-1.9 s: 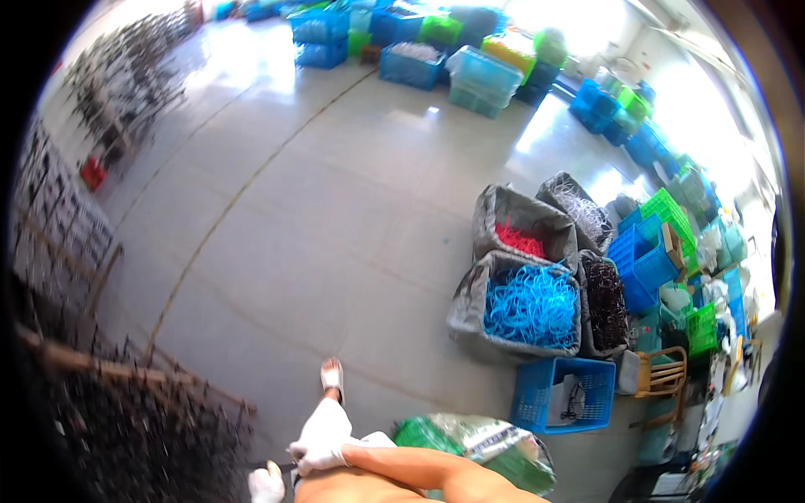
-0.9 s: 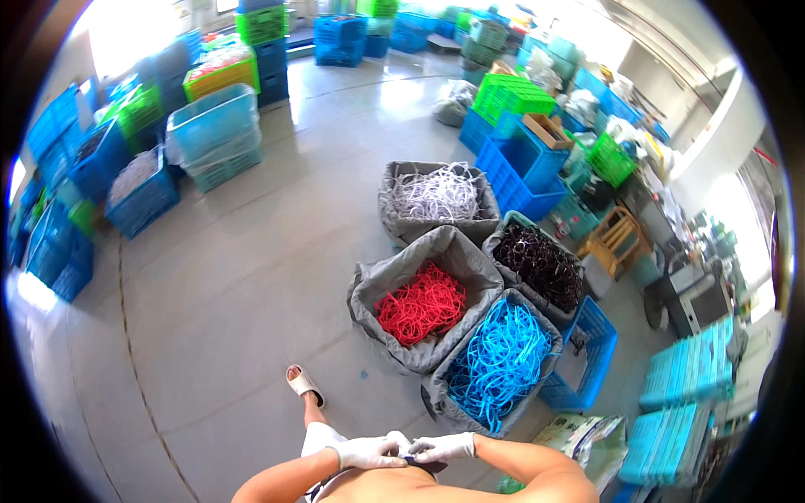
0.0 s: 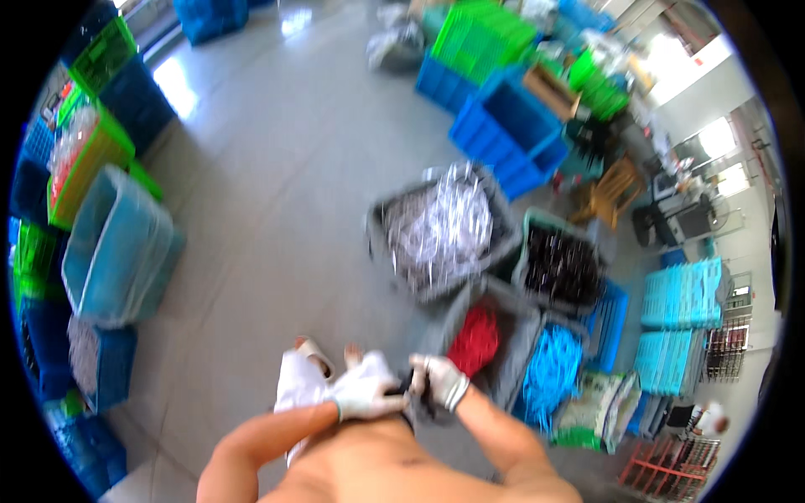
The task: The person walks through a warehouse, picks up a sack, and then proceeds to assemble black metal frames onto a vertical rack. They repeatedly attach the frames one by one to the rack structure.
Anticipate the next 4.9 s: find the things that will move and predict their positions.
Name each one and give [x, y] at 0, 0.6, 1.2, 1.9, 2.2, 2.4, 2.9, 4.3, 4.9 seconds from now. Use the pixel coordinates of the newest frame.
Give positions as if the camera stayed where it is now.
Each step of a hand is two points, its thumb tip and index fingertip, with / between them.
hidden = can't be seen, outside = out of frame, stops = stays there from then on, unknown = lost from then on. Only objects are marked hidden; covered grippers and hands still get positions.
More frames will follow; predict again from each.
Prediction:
left hand: [403, 404]/[396, 391] [317, 158]/[314, 169] [267, 60]/[266, 64] unknown
right hand: [415, 356]/[417, 372] [355, 196]/[353, 201] [359, 43]/[359, 48] [352, 25]/[350, 29] outside outside outside outside outside

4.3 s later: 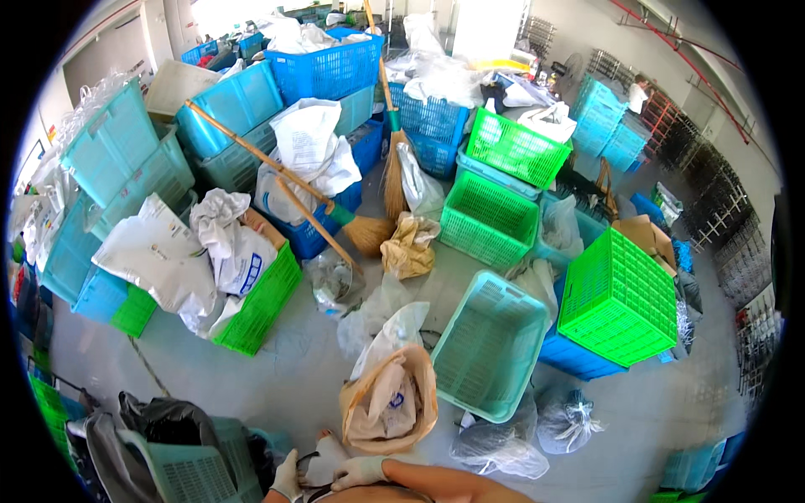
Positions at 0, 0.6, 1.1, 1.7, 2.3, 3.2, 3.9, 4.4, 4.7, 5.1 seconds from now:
tan paper sack: [410, 246] [410, 246] [410, 246] [407, 238] [432, 207] [446, 466] outside outside [650, 501] [698, 412]
left hand: [295, 453]/[301, 463] [242, 377]/[239, 377] [295, 315]/[310, 313] [346, 260]/[349, 275] [359, 225]/[353, 218] [509, 371]/[506, 366] outside outside [664, 481]/[667, 477] [712, 386]/[706, 388]
right hand: [335, 488]/[338, 483] [271, 394]/[276, 398] [306, 332]/[306, 333] [408, 226]/[417, 221] [444, 222]/[451, 224] outside outside unknown

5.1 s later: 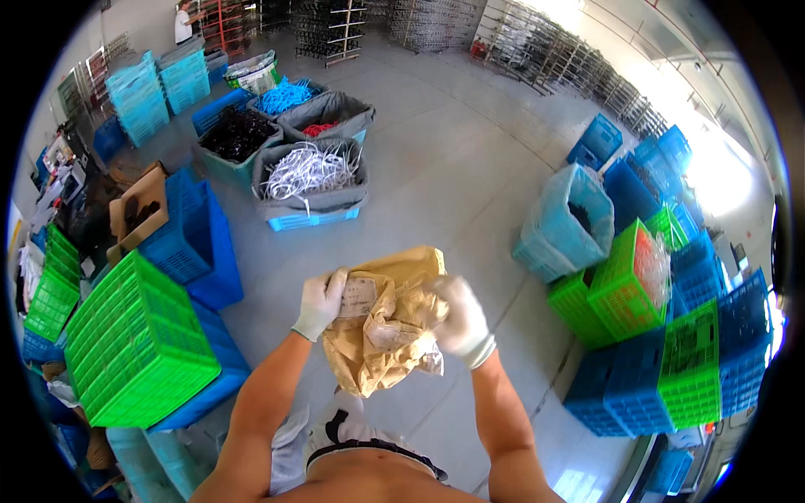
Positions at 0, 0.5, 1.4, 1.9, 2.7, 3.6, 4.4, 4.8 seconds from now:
tan paper sack: [384, 319] [434, 125] [413, 51] [390, 45] [335, 21] [276, 21] [254, 16] [238, 21]
left hand: [345, 268]/[345, 279] [402, 110]/[393, 110] [392, 35]/[391, 37] [322, 35]/[321, 41] [305, 13]/[304, 15] [251, 14]/[253, 14] [236, 13]/[236, 15] [220, 25]/[220, 27]
right hand: [432, 308]/[438, 280] [463, 120]/[462, 115] [425, 67]/[418, 75] [420, 51]/[414, 52] [354, 48]/[346, 52] [294, 45]/[291, 49] [264, 33]/[262, 36] [244, 36]/[243, 39]

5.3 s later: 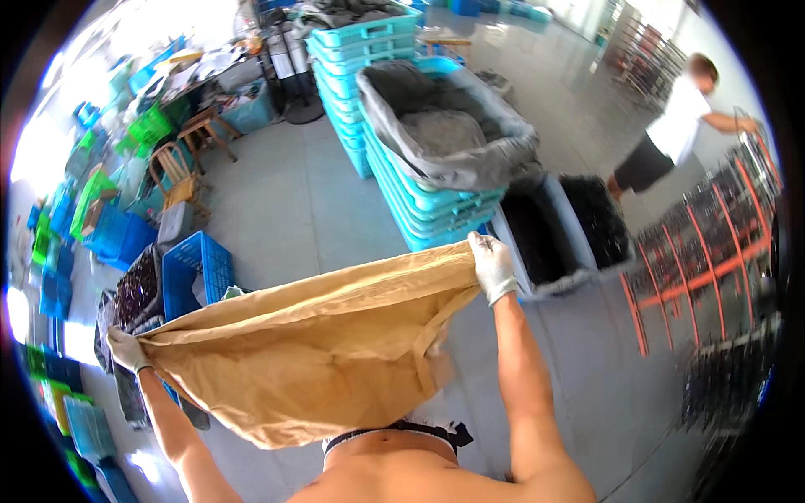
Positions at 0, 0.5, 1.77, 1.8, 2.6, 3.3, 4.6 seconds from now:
tan paper sack: [314, 352] [253, 255] [159, 215] [159, 209] [191, 294] [156, 292] [330, 424]
green and white woven sack: [233, 296] [233, 296] [233, 296] [233, 296] [233, 296] [233, 296] [294, 349]
left hand: [111, 325]/[114, 325] [221, 247]/[208, 224] [151, 249]/[116, 262] [150, 239]/[116, 249] [159, 261]/[166, 280] [131, 308]/[142, 324] [343, 352]/[356, 357]
right hand: [474, 231]/[471, 245] [236, 201]/[232, 197] [133, 227]/[132, 232] [135, 246]/[133, 253] [194, 313]/[196, 320] [208, 286]/[193, 318] [272, 374]/[274, 376]

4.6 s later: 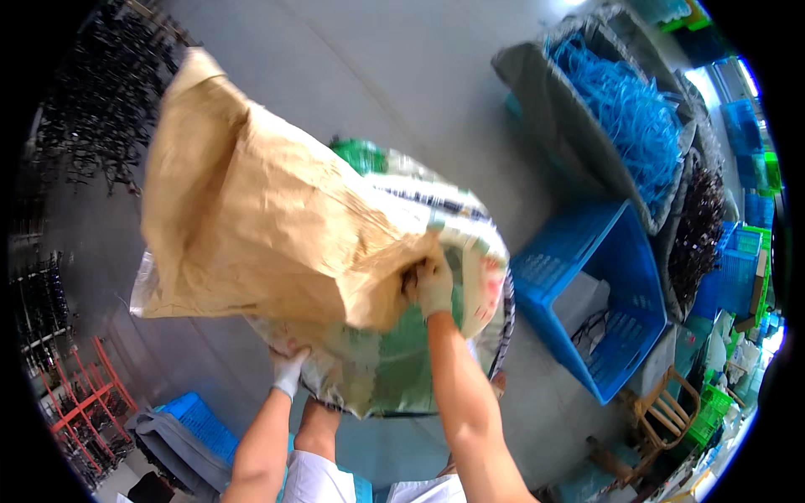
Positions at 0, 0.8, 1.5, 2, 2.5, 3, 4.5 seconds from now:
tan paper sack: [270, 220] [435, 209] [372, 285] [380, 286] [367, 291] [386, 280] [380, 243]
green and white woven sack: [409, 308] [386, 245] [376, 247] [330, 221] [340, 248] [369, 280] [397, 248]
left hand: [304, 349]/[288, 339] [285, 313]/[235, 271] [291, 169]/[296, 158] [222, 201]/[219, 191] [200, 225]/[199, 211] [381, 261]/[370, 241] [331, 320]/[333, 330]
right hand: [422, 261]/[423, 252] [452, 283]/[485, 261] [349, 219]/[338, 208] [341, 256]/[343, 249] [425, 258]/[439, 243] [440, 275]/[451, 269] [591, 252]/[592, 246]

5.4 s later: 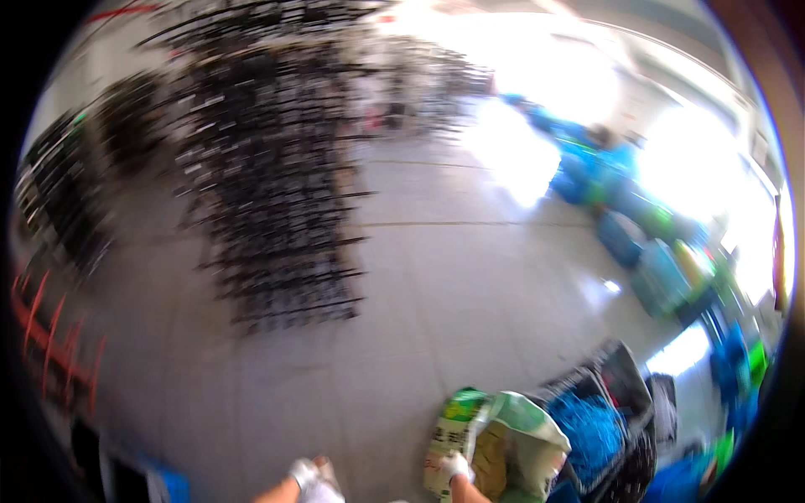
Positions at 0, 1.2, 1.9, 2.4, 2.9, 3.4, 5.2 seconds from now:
green and white woven sack: [497, 446] hidden [457, 338] stops
left hand: [315, 468]/[311, 472] [167, 186]/[161, 181] [162, 198]/[155, 190] [288, 454]/[290, 456] [319, 462]/[325, 482] [288, 399]/[291, 398] [306, 347]/[301, 347]
right hand: [442, 460]/[444, 460] [372, 126]/[373, 130] [369, 134]/[376, 133] [431, 192]/[437, 184] [381, 443]/[380, 444] [401, 344]/[401, 347] [396, 347]/[391, 348]

